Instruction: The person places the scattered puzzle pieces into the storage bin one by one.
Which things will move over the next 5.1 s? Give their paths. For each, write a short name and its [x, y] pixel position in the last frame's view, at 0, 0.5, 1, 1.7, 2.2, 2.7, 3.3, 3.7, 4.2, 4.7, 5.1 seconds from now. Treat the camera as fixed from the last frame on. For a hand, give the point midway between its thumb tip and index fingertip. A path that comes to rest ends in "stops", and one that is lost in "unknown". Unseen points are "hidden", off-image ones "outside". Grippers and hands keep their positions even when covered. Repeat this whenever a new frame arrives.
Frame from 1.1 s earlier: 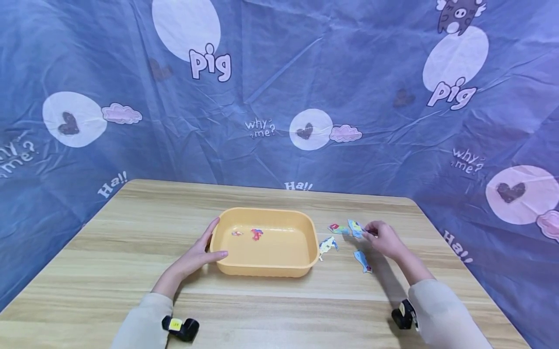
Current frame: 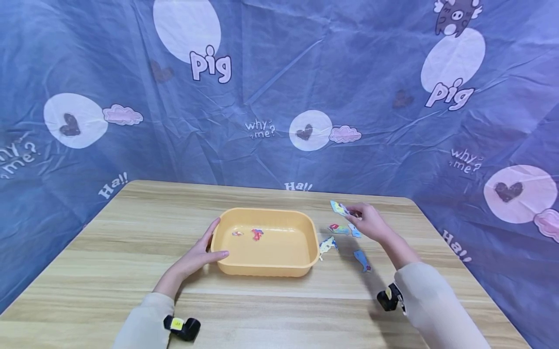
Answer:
blue and yellow fish puzzle piece: [341, 209] [323, 206] [305, 207] [286, 214] [278, 221] [274, 226] [274, 230] [276, 232] [277, 233] stops
right hand: [353, 215] [334, 211] [316, 212] [296, 219] [288, 226] [285, 231] [286, 235] [288, 237] [290, 239] [293, 238] [287, 229]

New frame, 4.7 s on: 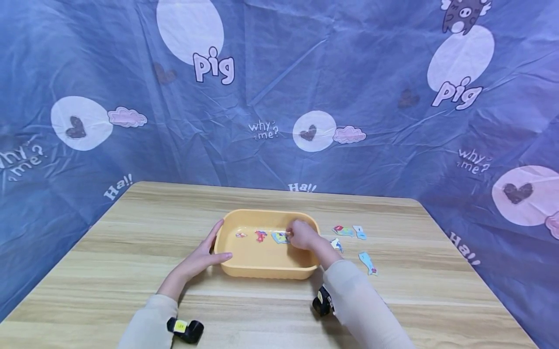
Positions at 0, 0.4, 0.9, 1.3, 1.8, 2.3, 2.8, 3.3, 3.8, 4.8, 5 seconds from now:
right hand: [296, 239] [290, 231] [296, 218] [305, 209] [333, 206] [355, 213] [359, 225] [360, 231] stops

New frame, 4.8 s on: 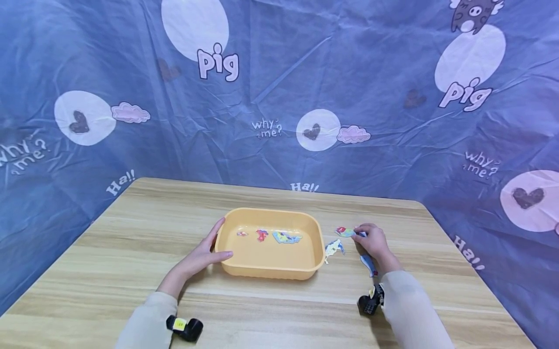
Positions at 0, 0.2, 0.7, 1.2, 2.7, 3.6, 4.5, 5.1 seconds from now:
green and red fish puzzle piece: [346, 232] [346, 232] [346, 231] [348, 228] [318, 201] [287, 202] [260, 216] [249, 228]
right hand: [362, 235] [362, 235] [363, 234] [365, 230] [333, 203] [301, 204] [273, 219] [262, 228]

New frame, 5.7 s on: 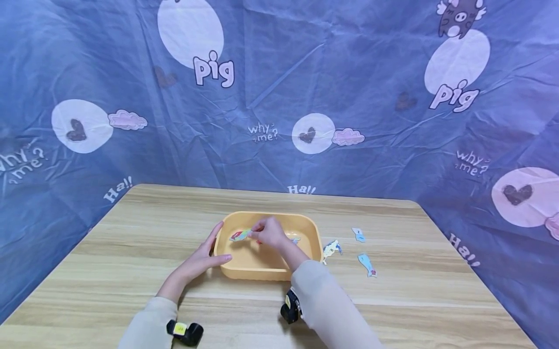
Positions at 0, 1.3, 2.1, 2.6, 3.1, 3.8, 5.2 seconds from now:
green and red fish puzzle piece: [241, 235] [239, 244] [238, 247] stops
right hand: [254, 236] [250, 248] [250, 250] [255, 238] [271, 223] [308, 210] [372, 234]

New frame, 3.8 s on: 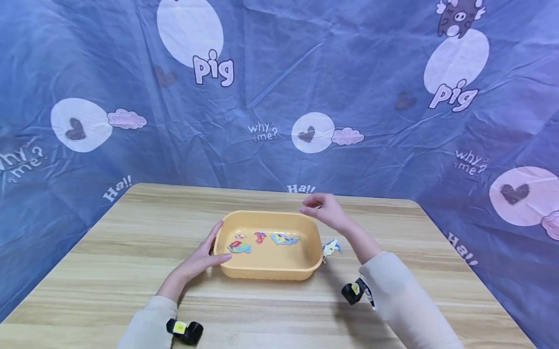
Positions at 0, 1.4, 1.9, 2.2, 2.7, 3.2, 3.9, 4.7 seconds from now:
right hand: [308, 209] [371, 234] [371, 238] stops

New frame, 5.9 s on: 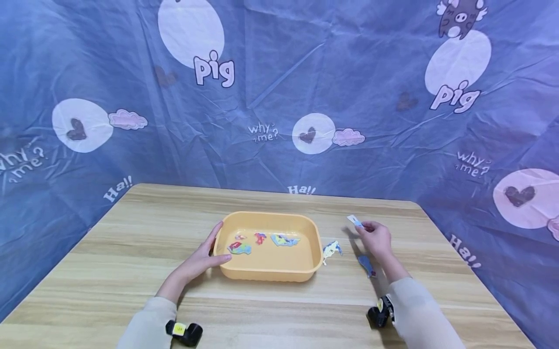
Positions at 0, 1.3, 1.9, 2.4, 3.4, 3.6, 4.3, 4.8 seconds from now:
small light blue puzzle piece: [355, 222] [321, 208] [299, 209] [287, 212] [269, 227] [267, 229] [266, 238] [266, 243]
right hand: [367, 227] [331, 211] [309, 212] [296, 217] [277, 230] [275, 233] [275, 241] [274, 246]

